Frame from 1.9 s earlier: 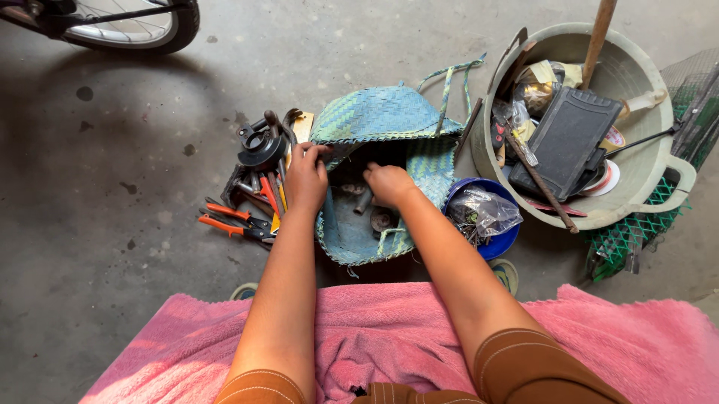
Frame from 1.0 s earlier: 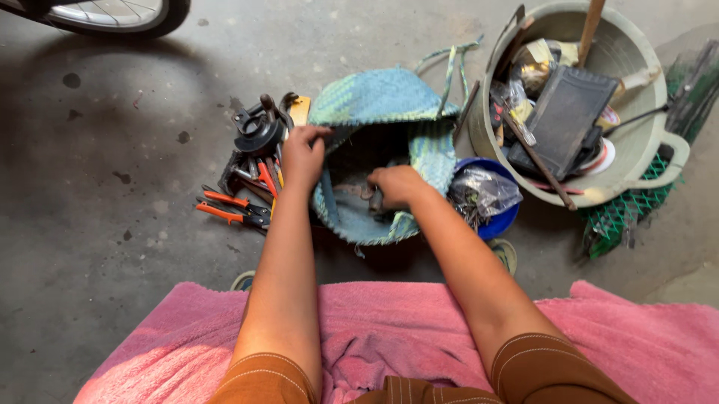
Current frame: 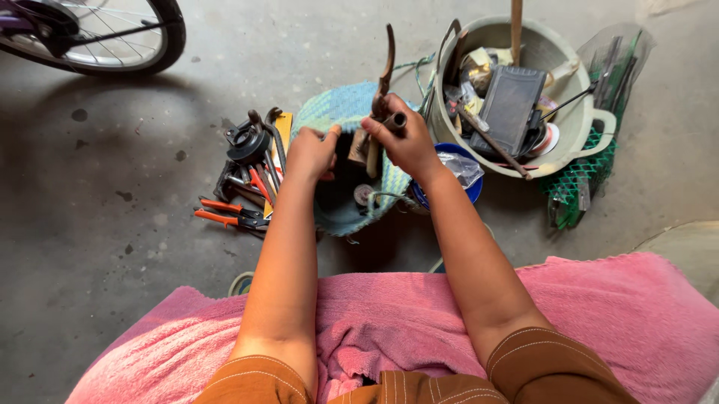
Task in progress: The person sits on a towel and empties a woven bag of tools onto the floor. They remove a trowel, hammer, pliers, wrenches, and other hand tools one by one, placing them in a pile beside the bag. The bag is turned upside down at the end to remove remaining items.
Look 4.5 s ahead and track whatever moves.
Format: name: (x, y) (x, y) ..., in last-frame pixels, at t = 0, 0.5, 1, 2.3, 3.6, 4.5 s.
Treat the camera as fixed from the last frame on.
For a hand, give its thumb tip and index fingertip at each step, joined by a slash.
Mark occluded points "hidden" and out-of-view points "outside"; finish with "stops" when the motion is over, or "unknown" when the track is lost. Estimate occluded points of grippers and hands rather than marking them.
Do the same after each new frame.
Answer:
blue-green woven bag: (354, 157) (337, 172) (337, 172) (337, 172) (337, 172) (357, 146)
rusty curved blade tool: (381, 95) (324, 107) (328, 140) (291, 172) (260, 169) (239, 165)
hammer with dark pipe handle: (380, 132) (300, 152) (268, 202) (254, 216) stops
left hand: (339, 127)/(329, 138) (301, 115)/(307, 121) (252, 193)/(243, 195) (259, 150)/(258, 154) (259, 157)/(248, 146) (357, 142)/(356, 127)
right hand: (364, 123)/(374, 115) (312, 138)/(320, 114) (328, 144)/(316, 132) (300, 183)/(296, 160) (355, 153)/(348, 147) (357, 192)/(361, 188)

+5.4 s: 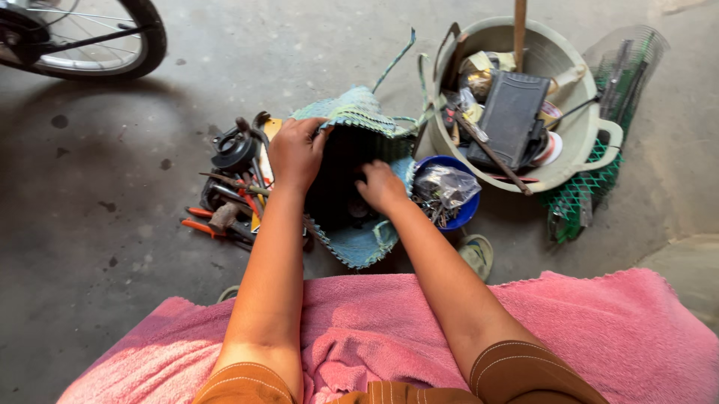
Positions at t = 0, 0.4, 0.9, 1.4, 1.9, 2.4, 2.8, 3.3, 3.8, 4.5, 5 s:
blue-green woven bag: (354, 174) (350, 171) (351, 161) (351, 158) (351, 159) (358, 162) (360, 178) stops
black T-handle socket wrench: hidden hidden hidden hidden (366, 128) (354, 134) (352, 130) (382, 145) (413, 68) (304, 66) (288, 86)
brownish T-handle socket wrench: hidden hidden hidden hidden (366, 132) (354, 138) (364, 139) (385, 141) (424, 64) (317, 75) (355, 79)
left hand: (328, 129)/(325, 121) (324, 115)/(320, 110) (319, 97)/(314, 94) (313, 91)/(308, 90) (314, 92)/(309, 90) (347, 94)/(336, 66) (347, 142)/(369, 102) (364, 162)/(369, 155) (379, 123)/(397, 124) (322, 107)/(338, 79) (309, 112)/(321, 81)
right hand: (359, 184)/(363, 171) (366, 168)/(372, 164) (363, 160)/(382, 141) (367, 142)/(381, 123) (361, 135)/(378, 127) (370, 140)/(369, 139) (362, 135)/(364, 137) (401, 151)/(403, 132) (547, 97)/(553, 43) (344, 174)/(354, 136) (386, 120)/(373, 140)

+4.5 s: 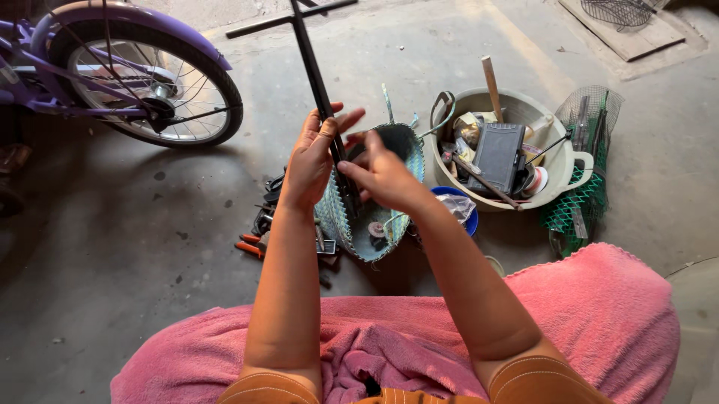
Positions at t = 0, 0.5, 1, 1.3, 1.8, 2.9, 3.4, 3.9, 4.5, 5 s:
black T-handle socket wrench: (318, 95) (308, 104) (306, 102) (297, 110) (292, 124) (313, 126) (323, 126) (312, 125) (261, 157) (257, 161)
brownish T-handle socket wrench: (326, 101) (345, 104) (367, 104) (386, 111) (377, 113) (387, 104) (340, 108) (332, 118) (288, 180) (277, 214)
left hand: (328, 117)/(339, 105) (320, 117)/(328, 102) (309, 108)/(309, 72) (288, 103)/(295, 72) (280, 108)/(292, 84) (290, 102)/(308, 147) (302, 100)/(317, 147) (291, 99)/(310, 139) (233, 126)/(241, 135) (222, 143)/(238, 144)
right hand: (344, 164)/(351, 144) (370, 128)/(363, 143) (378, 116)/(364, 128) (386, 115)/(382, 129) (380, 120)/(376, 134) (397, 110)/(380, 115) (371, 125)/(353, 137) (365, 124)/(349, 133) (314, 186)/(306, 182) (305, 233)/(300, 227)

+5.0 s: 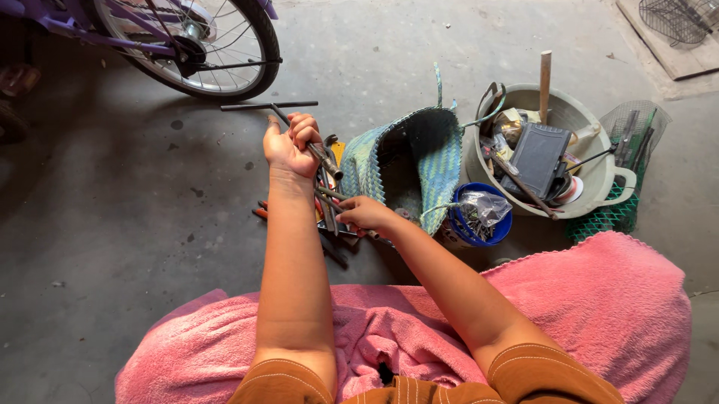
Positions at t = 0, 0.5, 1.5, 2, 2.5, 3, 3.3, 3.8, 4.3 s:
black T-handle socket wrench: (303, 138) (294, 134) (298, 135) (333, 87) (352, 90) (391, 127) (390, 127) (374, 129) (377, 125)
left hand: (270, 113)/(289, 118) (261, 114)/(280, 120) (265, 111)/(283, 121) (337, 83)/(340, 57) (342, 74)/(358, 56) (368, 83)/(389, 75) (371, 85)/(390, 76) (334, 104)/(361, 68) (336, 105)/(339, 94)
right hand: (336, 219)/(330, 211) (349, 207)/(337, 198) (360, 149)/(354, 140) (379, 124)/(367, 128) (399, 136)/(388, 152) (405, 153)/(399, 160) (403, 154)/(396, 159) (402, 150)/(396, 150) (426, 138)/(427, 140)

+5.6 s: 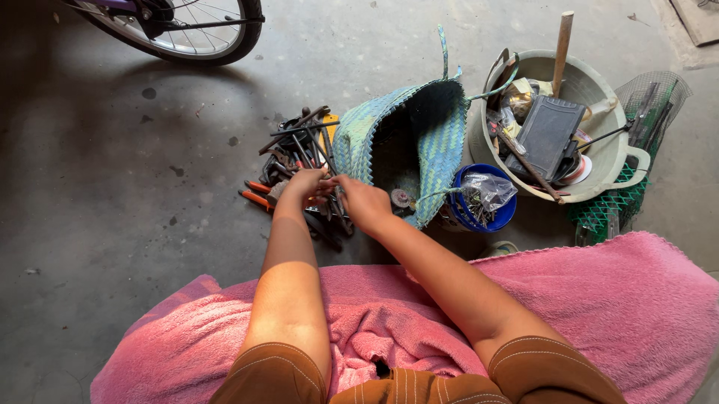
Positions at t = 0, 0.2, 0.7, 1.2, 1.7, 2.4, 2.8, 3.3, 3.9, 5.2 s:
blue-green woven bag: (401, 151) (401, 151) (401, 151) (401, 151) (405, 159) (406, 161) (405, 172) (398, 172) stops
red gas regulator with gauge: (400, 199) (400, 199) (400, 199) (400, 199) (399, 201) (393, 200) (416, 149) (436, 157) (429, 172) (305, 165)
left hand: (327, 172)/(330, 177) (329, 164)/(331, 163) (324, 189)/(319, 173) (322, 171)/(314, 162) (380, 157)/(374, 121) (356, 164)/(375, 125) (374, 160)/(375, 128) (390, 108)/(407, 119) (419, 137)/(423, 108) (289, 166)/(287, 155)
right hand: (343, 196)/(337, 181) (340, 193)/(333, 176) (373, 147)/(371, 141) (405, 186)/(404, 180) (395, 208)/(389, 196) (380, 217)/(391, 191) (424, 147)/(395, 145) (451, 133)/(400, 134) (429, 129)/(387, 121) (346, 190)/(345, 172)

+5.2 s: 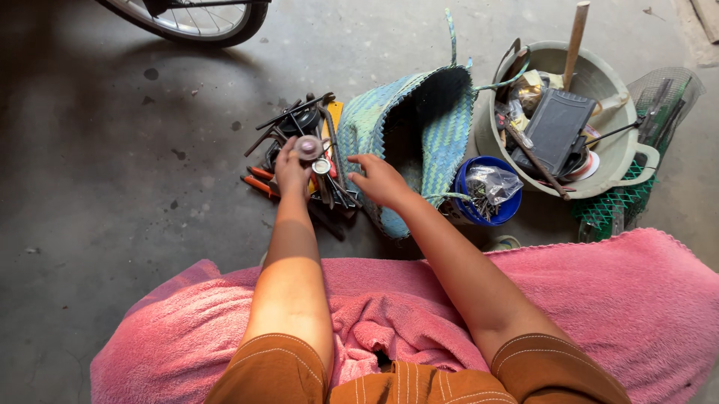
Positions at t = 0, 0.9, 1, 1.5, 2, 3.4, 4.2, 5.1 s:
blue-green woven bag: (407, 146) (407, 146) (407, 146) (401, 159) (409, 162) (413, 131) (407, 121) (411, 128)
red gas regulator with gauge: (310, 150) (282, 166) stops
left hand: (294, 151)/(292, 140) (341, 135)/(333, 118) (370, 130)/(364, 112) (376, 132)/(358, 103) (372, 117)/(369, 111) (355, 78)/(356, 69) (344, 84)/(343, 76) (358, 89)/(357, 81)
right hand: (351, 177)/(351, 159) (414, 121)/(413, 111) (424, 126)/(423, 117) (386, 191)/(390, 182) (400, 178)/(404, 174) (390, 142)/(400, 130) (389, 146)/(387, 137) (377, 158)/(383, 162)

